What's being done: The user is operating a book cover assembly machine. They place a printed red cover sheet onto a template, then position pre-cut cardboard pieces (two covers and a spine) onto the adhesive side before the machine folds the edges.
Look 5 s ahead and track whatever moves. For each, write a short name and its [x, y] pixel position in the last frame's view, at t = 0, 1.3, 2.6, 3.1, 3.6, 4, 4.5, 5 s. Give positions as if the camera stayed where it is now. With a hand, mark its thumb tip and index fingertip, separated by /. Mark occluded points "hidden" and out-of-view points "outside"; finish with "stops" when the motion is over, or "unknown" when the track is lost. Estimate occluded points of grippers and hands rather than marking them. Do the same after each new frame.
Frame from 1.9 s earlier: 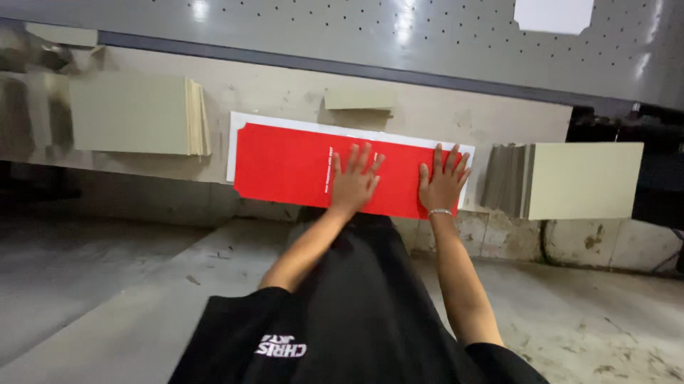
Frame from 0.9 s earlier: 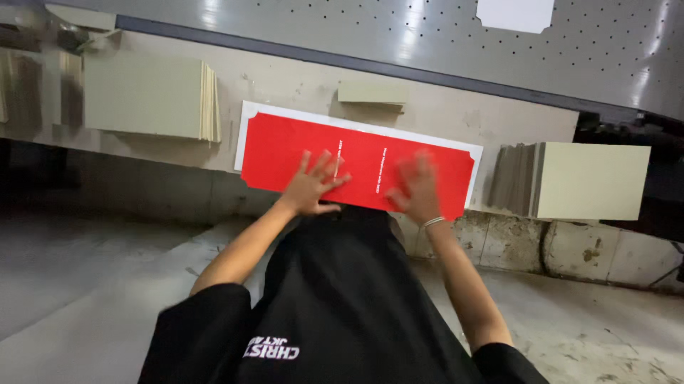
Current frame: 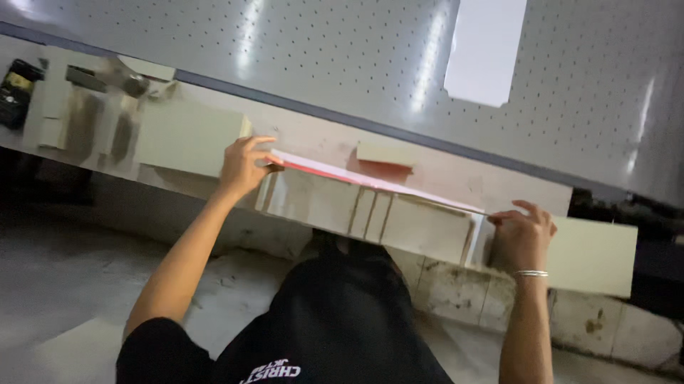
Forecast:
red printed cover sheet: [376, 185] outside outside outside hidden hidden hidden hidden
grey cardboard cover panel: [588, 256] [588, 256] [429, 235] [429, 233] [427, 231] [424, 230] [426, 229] [433, 231]
grey cardboard cover panel: [187, 137] [187, 137] [187, 137] [187, 137] [180, 146] [294, 208] [309, 197] [312, 198]
left hand: [278, 168]/[277, 163] [335, 212]/[327, 206] [303, 200]/[305, 196] [206, 185]/[194, 140] [195, 158]/[198, 148] [304, 241]/[314, 229] [315, 232]/[327, 225] [346, 198]/[346, 184]
right hand: [504, 220]/[501, 213] [495, 265]/[516, 272] [400, 252]/[393, 238] [403, 252]/[393, 239] [403, 255]/[394, 239] [400, 259]/[391, 237] [397, 260]/[391, 237] [381, 171]/[392, 140]

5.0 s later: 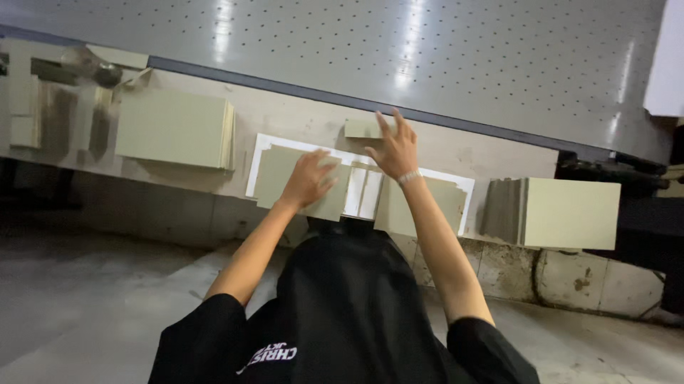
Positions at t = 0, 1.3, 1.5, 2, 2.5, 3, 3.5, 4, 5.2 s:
narrow cardboard spine strip: [366, 128] [406, 174] [398, 177] [374, 192] [372, 191] [373, 191] [371, 200] stops
narrow cardboard spine strip: hidden [375, 129] [372, 117] [354, 190] [356, 193] stops
left hand: [336, 181]/[335, 167] [349, 137]/[354, 118] [351, 141]/[349, 121] [355, 220]/[348, 196] [350, 216]/[352, 197] [354, 214]/[353, 199] [353, 211]/[361, 183] [349, 184]/[353, 161] [306, 193]/[303, 199]
right hand: [369, 151]/[378, 119] [399, 186]/[414, 170] [389, 190]/[405, 179] [368, 216]/[377, 197] [363, 207]/[372, 189] [370, 197]/[373, 196] [369, 201]/[372, 180] [374, 195]/[382, 174] [423, 128]/[448, 104]

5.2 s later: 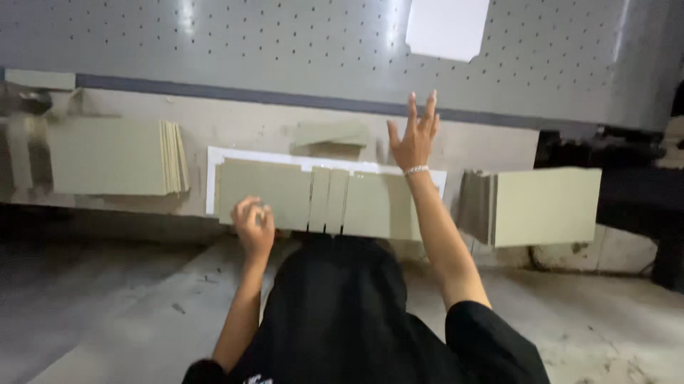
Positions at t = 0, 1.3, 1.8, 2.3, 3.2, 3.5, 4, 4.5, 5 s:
red printed cover sheet: [447, 27] outside [385, 93] [421, 114] [318, 209] [320, 210] [322, 208] stops
left hand: [267, 205]/[264, 212] [258, 233]/[258, 224] [280, 126]/[281, 111] [268, 124]/[263, 107] [201, 192]/[203, 171] [203, 194]/[206, 173] [205, 192]/[207, 170] [207, 194]/[209, 172] [214, 192]/[220, 169]
right hand: [388, 120]/[411, 93] outside [504, 56]/[472, 77] unknown

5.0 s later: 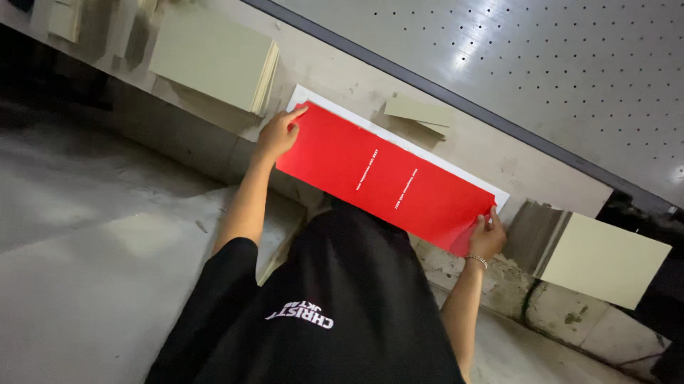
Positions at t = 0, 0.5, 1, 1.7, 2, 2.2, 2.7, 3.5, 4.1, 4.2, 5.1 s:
red printed cover sheet: [385, 179] [384, 177] [392, 176] [402, 172] [399, 170] [396, 176] [392, 170] [394, 177] [393, 183] stops
left hand: [296, 129]/[310, 108] [296, 128]/[311, 107] [304, 130]/[310, 111] [312, 129]/[315, 103] [313, 127]/[312, 101] [393, 176]/[387, 146] [343, 136]/[337, 106] [382, 184]/[389, 164] [369, 201]/[388, 200] [370, 200]/[390, 201] [353, 189]/[376, 195]
right hand: [480, 214]/[493, 205] [482, 216]/[495, 206] [482, 218]/[493, 211] [344, 164]/[353, 141] [447, 178]/[472, 166] [460, 188]/[492, 180] [437, 179]/[457, 164] [440, 194]/[467, 180] [398, 218]/[391, 193] [400, 218]/[391, 195] [433, 231]/[429, 205]

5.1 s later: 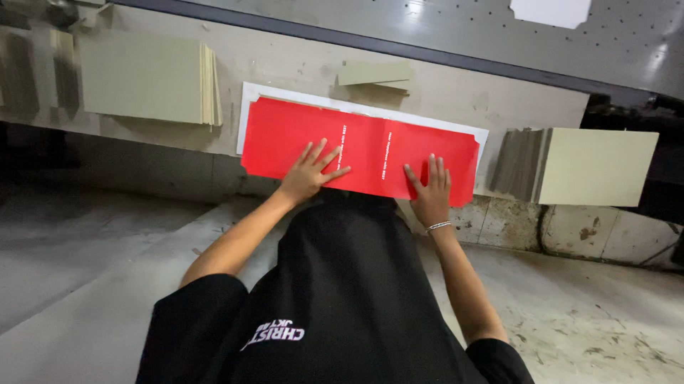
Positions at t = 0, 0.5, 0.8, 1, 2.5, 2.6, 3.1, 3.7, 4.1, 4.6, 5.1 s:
red printed cover sheet: [361, 150] [374, 97] outside outside outside stops
grey cardboard cover panel: hidden [449, 119] [453, 23] outside outside stops
grey cardboard cover panel: hidden [299, 91] outside outside outside outside outside outside outside outside hidden
narrow cardboard spine strip: hidden [387, 105] [366, 6] outside outside outside outside outside outside outside hidden
narrow cardboard spine strip: hidden [366, 98] [342, 12] outside outside outside outside outside outside outside hidden
grey cardboard cover panel: [597, 167] [597, 167] [597, 167] [597, 167] [597, 167] [597, 167] [601, 167] [581, 169] [564, 165] [428, 169] [424, 160]
left hand: [327, 171]/[350, 169] [251, 78]/[245, 67] outside unknown
right hand: [418, 188]/[404, 164] [504, 124]/[518, 119] [524, 5]/outside outside [559, 201]/[569, 182] [529, 201]/[610, 171] [547, 209]/[576, 169] [520, 191]/[544, 173] [534, 179]/[529, 160] [396, 187]/[392, 172] [392, 178]/[388, 157]

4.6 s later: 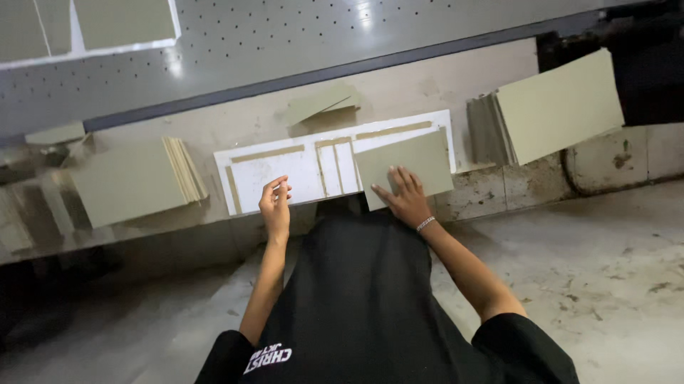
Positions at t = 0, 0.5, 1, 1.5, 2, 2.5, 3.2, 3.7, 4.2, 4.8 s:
grey cardboard cover panel: [128, 182] [128, 182] [137, 186] [135, 161] [229, 195] [274, 190] [268, 186] stops
narrow cardboard spine strip: hidden hidden hidden hidden hidden [319, 104] [313, 103] [350, 97] [356, 156] [345, 164]
narrow cardboard spine strip: hidden hidden hidden hidden hidden hidden hidden [325, 99] [313, 145] [323, 167]
left hand: [283, 184]/[286, 179] [282, 192]/[277, 194] [172, 223]/[132, 190] [139, 192]/[129, 171] [256, 217]/[258, 207] [295, 213]/[301, 205] [297, 156]/[295, 146] [315, 117]/[312, 93] [315, 168]/[309, 141] [335, 188]/[329, 167]
right hand: [383, 196]/[372, 184] [377, 188]/[365, 172] [382, 194]/[364, 177] [394, 194]/[374, 174] [380, 202]/[365, 175] [379, 202]/[360, 175] [326, 121]/[311, 91] [359, 114]/[361, 91] [359, 177]/[361, 153] [345, 185]/[346, 163]

